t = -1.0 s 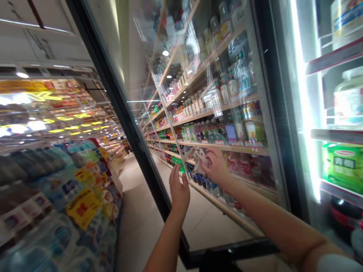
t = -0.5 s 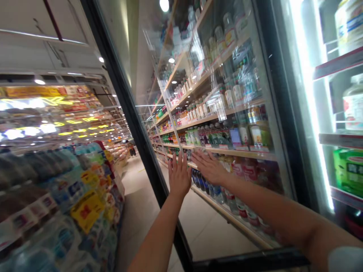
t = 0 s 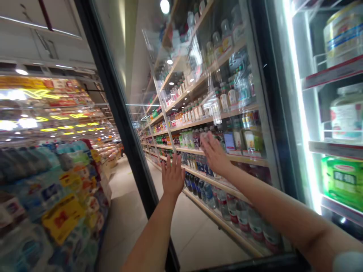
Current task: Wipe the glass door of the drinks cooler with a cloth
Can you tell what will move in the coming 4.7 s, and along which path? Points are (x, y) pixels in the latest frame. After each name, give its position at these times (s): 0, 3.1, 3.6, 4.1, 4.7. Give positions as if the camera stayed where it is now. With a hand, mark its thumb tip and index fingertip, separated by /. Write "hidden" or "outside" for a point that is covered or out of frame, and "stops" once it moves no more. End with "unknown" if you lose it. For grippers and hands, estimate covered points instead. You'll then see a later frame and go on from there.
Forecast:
small pale cleaning cloth: (205, 140) (208, 154) (211, 158) (207, 140) (193, 142)
right hand: (206, 156)/(199, 143) (213, 169)/(204, 157) (214, 171)/(205, 160) (205, 157)/(200, 143) (198, 153)/(187, 143)

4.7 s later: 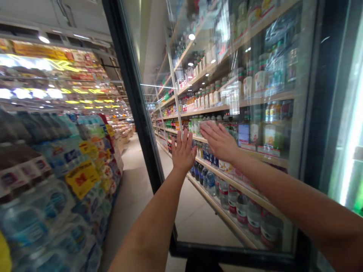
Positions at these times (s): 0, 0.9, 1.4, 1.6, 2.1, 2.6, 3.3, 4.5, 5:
small pale cleaning cloth: (206, 128) (229, 106) (219, 111) (224, 103) (207, 127) (209, 129) (204, 134) (211, 122) (207, 131)
right hand: (210, 140)/(199, 127) (225, 125)/(218, 110) (221, 124)/(211, 110) (221, 121)/(211, 106) (212, 138)/(200, 128) (214, 139)/(202, 131) (211, 141)/(198, 133) (213, 141)/(200, 131) (211, 144)/(199, 135)

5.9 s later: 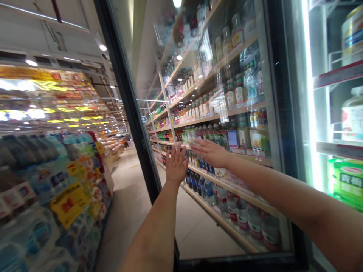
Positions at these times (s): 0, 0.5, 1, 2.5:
small pale cleaning cloth: (197, 145) (201, 138) (206, 133) (201, 152)
right hand: (203, 156)/(191, 150) (203, 152)/(191, 144) (207, 147)/(198, 134) (208, 158)/(196, 152)

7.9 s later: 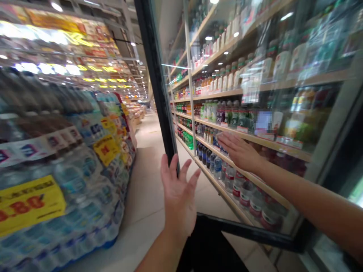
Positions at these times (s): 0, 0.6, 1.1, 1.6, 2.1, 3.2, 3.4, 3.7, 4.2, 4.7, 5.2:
small pale cleaning cloth: (223, 139) (240, 132) (223, 139) (228, 137) (245, 124) (254, 137) (246, 140) (225, 149) (218, 149) (235, 154) (218, 152)
left hand: (191, 172)/(168, 152) (220, 172)/(206, 155) unknown
right hand: (229, 148)/(216, 138) (241, 148)/(231, 137) (231, 145)/(219, 136) (239, 146)/(228, 137) (237, 143)/(232, 130) (244, 149)/(244, 137) (239, 152)/(240, 140) (222, 159)/(225, 147) (241, 158)/(253, 145) (241, 158)/(253, 146) (237, 158)/(254, 147)

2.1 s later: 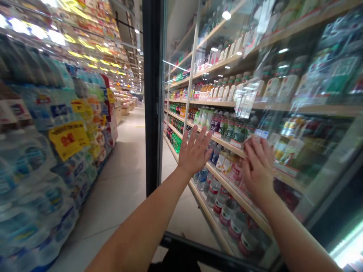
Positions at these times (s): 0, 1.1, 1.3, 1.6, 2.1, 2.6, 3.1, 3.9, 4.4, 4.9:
small pale cleaning cloth: (253, 145) (260, 162) (249, 164) (223, 170) (215, 168) (232, 176) (212, 170) (189, 141) (197, 126) (201, 126)
left hand: (211, 150)/(212, 132) (209, 150)/(210, 133) (209, 150)/(210, 133) (213, 160)/(214, 144) (212, 180)/(217, 171) (230, 189)/(238, 182) (214, 184)/(222, 176) (196, 161)/(203, 147) (201, 147)/(209, 131) (201, 144)/(209, 129)
right hand: (239, 165)/(237, 150) (245, 174)/(250, 160) (238, 177)/(244, 163) (217, 181)/(224, 168) (239, 184)/(257, 171) (238, 183)/(256, 172) (234, 182)/(256, 173) (240, 167)/(263, 154) (233, 158)/(252, 143) (259, 137)/(279, 115)

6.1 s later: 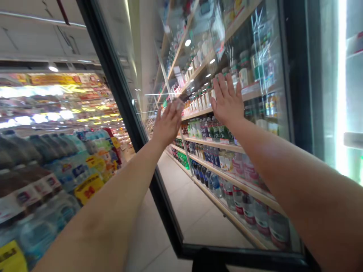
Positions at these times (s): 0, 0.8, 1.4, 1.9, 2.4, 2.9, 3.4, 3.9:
small pale cleaning cloth: (177, 106) (183, 121) (148, 120) (174, 115) (174, 116) (171, 113) (172, 120) (181, 125)
left hand: (182, 122)/(186, 109) (179, 134)/(188, 123) (160, 133)/(158, 119) (176, 129)/(177, 114) (181, 130)/(179, 116) (185, 131)/(183, 115) (185, 135)/(181, 120) (186, 138)/(184, 124)

